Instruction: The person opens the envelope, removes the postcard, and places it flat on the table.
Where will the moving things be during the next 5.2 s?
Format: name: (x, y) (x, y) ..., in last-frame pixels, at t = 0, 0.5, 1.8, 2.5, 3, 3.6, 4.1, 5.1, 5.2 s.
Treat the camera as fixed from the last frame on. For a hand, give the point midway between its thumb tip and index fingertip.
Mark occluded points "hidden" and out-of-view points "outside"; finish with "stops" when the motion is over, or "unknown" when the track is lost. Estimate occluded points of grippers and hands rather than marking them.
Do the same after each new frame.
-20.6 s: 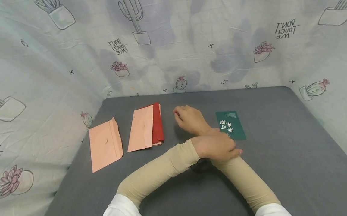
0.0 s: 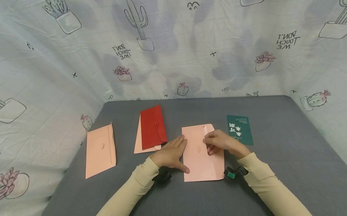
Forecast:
right hand: (202, 144) (203, 145) (206, 134) stops

